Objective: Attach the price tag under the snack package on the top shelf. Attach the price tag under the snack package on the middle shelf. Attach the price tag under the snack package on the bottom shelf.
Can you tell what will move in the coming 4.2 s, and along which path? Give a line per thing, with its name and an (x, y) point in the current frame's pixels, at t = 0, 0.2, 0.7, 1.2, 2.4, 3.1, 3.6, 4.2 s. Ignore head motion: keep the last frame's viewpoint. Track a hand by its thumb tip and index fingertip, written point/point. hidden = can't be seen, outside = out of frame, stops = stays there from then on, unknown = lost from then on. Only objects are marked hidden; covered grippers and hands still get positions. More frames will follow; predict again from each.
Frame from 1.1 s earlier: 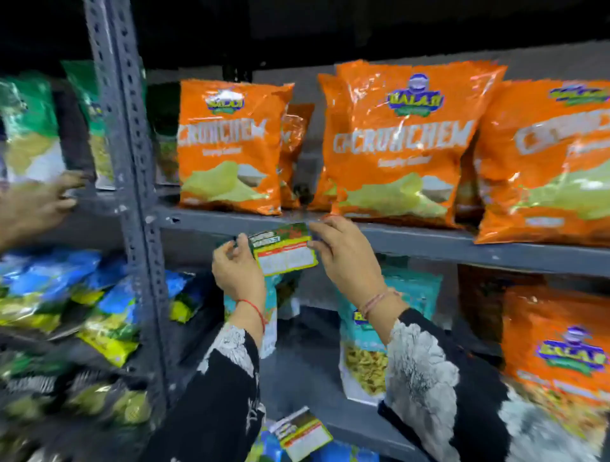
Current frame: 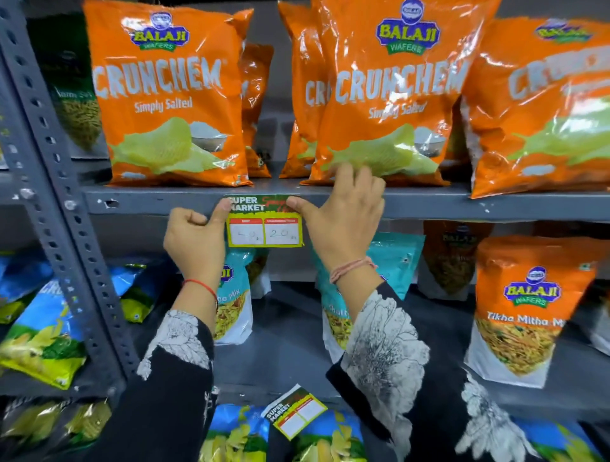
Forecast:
left hand: (221, 199)/(203, 223) (240, 229)/(241, 243) outside outside (596, 278)/(589, 291) (261, 442)/(257, 437) (262, 414)/(266, 409) (271, 396)/(260, 404)
right hand: (293, 197)/(333, 170) (369, 219)/(372, 211) outside outside outside (306, 403)/(302, 388) (317, 425)/(314, 425) (321, 397)/(341, 395)

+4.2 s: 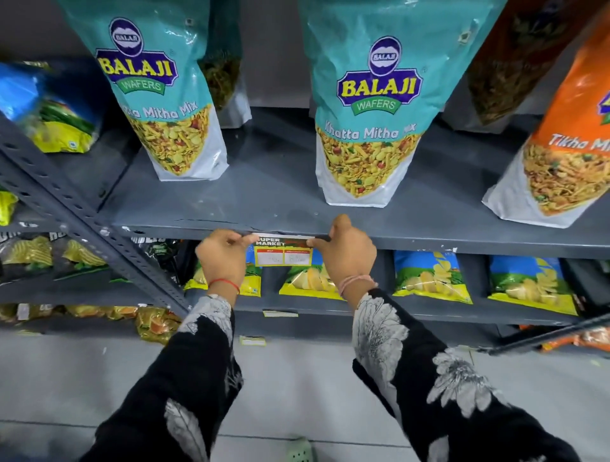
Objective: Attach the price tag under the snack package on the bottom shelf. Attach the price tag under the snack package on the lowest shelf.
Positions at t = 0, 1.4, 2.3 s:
left hand: (255, 233)/(243, 240) outside outside
right hand: (311, 234)/(334, 233) outside outside

